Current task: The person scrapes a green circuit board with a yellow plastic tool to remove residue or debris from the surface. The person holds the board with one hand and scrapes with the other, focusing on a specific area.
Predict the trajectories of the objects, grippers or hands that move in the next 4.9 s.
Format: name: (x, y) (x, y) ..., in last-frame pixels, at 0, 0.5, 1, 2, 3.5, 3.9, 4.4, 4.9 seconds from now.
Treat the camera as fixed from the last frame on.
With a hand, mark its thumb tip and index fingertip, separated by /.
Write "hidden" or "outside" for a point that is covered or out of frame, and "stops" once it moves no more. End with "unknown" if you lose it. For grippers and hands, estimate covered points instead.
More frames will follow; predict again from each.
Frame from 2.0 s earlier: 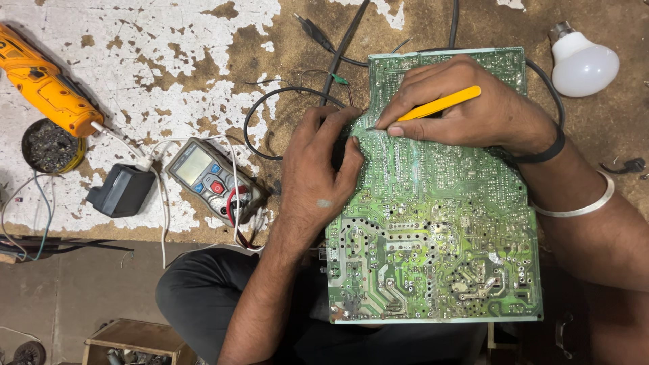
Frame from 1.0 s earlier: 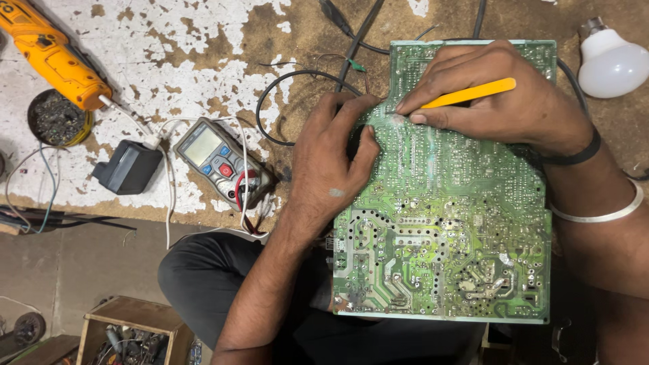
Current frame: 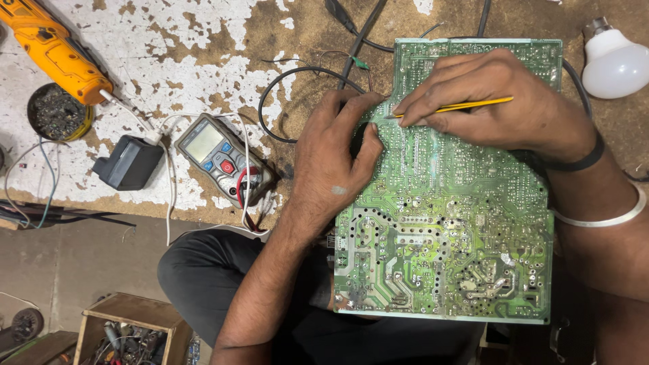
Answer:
yellow tweezers: (449, 107) (456, 99) (495, 38) (438, 69) (415, 66) (418, 60) (427, 54) (430, 55)
left hand: (373, 130)/(374, 98) (375, 128)/(378, 94) (373, 133)/(392, 108) (378, 134)/(383, 93) stops
right hand: (429, 125)/(410, 116) (427, 126)/(411, 116) (500, 18)/(471, 51) (436, 59)/(433, 60) (415, 54)/(409, 62) (417, 53)/(412, 56) (423, 52)/(415, 59) (424, 50)/(412, 52)

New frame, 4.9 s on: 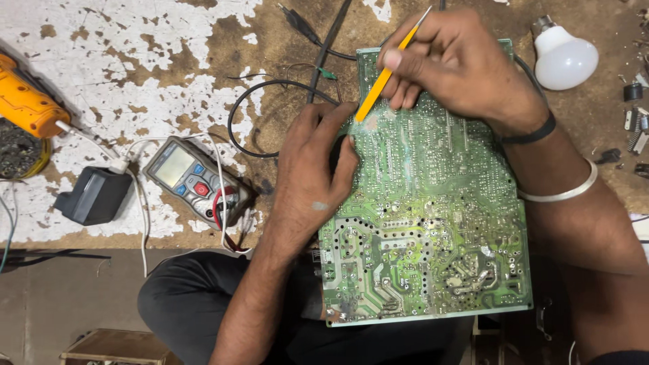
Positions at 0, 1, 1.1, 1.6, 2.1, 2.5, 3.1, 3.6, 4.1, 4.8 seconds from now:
yellow tweezers: (393, 64) (397, 67) (401, 64) (405, 61) (405, 64) (407, 57) (409, 45) (421, 34) (427, 48) (437, 48)
left hand: (348, 142)/(348, 106) (347, 139)/(349, 103) (347, 139)/(349, 103) (347, 140)/(349, 104) (347, 141)/(348, 102) (347, 143)/(359, 104) (389, 160)/(372, 135) (373, 144)/(348, 149) (352, 137)/(338, 108) (351, 137)/(336, 110)
right hand: (387, 60)/(376, 62) (396, 62)/(391, 63) (394, 59)/(388, 59) (398, 59)/(393, 60) (399, 62)/(391, 65) (407, 43)/(403, 57) (422, 14)/(415, 34) (436, 2)/(418, 24) (405, 64)/(417, 38) (422, 62)/(423, 41)

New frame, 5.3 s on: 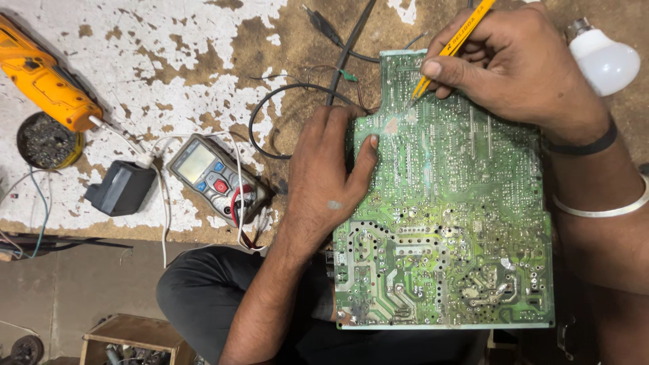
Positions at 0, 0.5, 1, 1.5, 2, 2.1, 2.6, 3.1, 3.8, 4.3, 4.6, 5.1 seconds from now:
yellow tweezers: (453, 46) (452, 49) (471, 74) (467, 70) (444, 99) (440, 106) (485, 48) (477, 84) (478, 82) (474, 82) (470, 82) (463, 82)
right hand: (429, 71)/(430, 61) (429, 70)/(428, 62) (447, 105)/(445, 84) (436, 105)/(433, 80) (414, 121)/(415, 101) (411, 124)/(414, 105) (439, 94)/(438, 75) (444, 113)/(428, 89) (441, 111)/(433, 89) (438, 112)/(431, 94) (433, 114)/(423, 96) (426, 112)/(419, 94)

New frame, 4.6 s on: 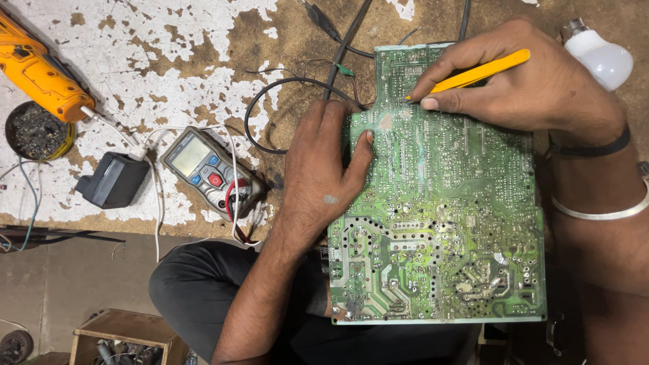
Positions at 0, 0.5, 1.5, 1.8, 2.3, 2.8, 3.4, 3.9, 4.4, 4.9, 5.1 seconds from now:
yellow tweezers: (465, 78) (458, 78) (425, 81) (420, 83) (415, 82) (406, 81) (404, 82) (435, 57) (425, 71) (437, 79) (435, 81)
left hand: (367, 137)/(354, 110) (367, 137)/(354, 110) (368, 136)/(355, 106) (367, 137)/(355, 107) (366, 137)/(354, 108) (367, 137)/(354, 108) (367, 138)/(356, 108) (368, 140)/(356, 106) (380, 136)/(364, 118) (370, 135)/(362, 126) (371, 136)/(362, 127)
right hand: (428, 109)/(418, 91) (421, 107)/(414, 89) (403, 108)/(402, 87) (396, 111)/(394, 88) (394, 111)/(389, 89) (387, 110)/(382, 88) (387, 108)/(386, 88) (428, 61)/(419, 63) (416, 80)/(401, 81) (409, 103)/(393, 97) (403, 107)/(388, 100)

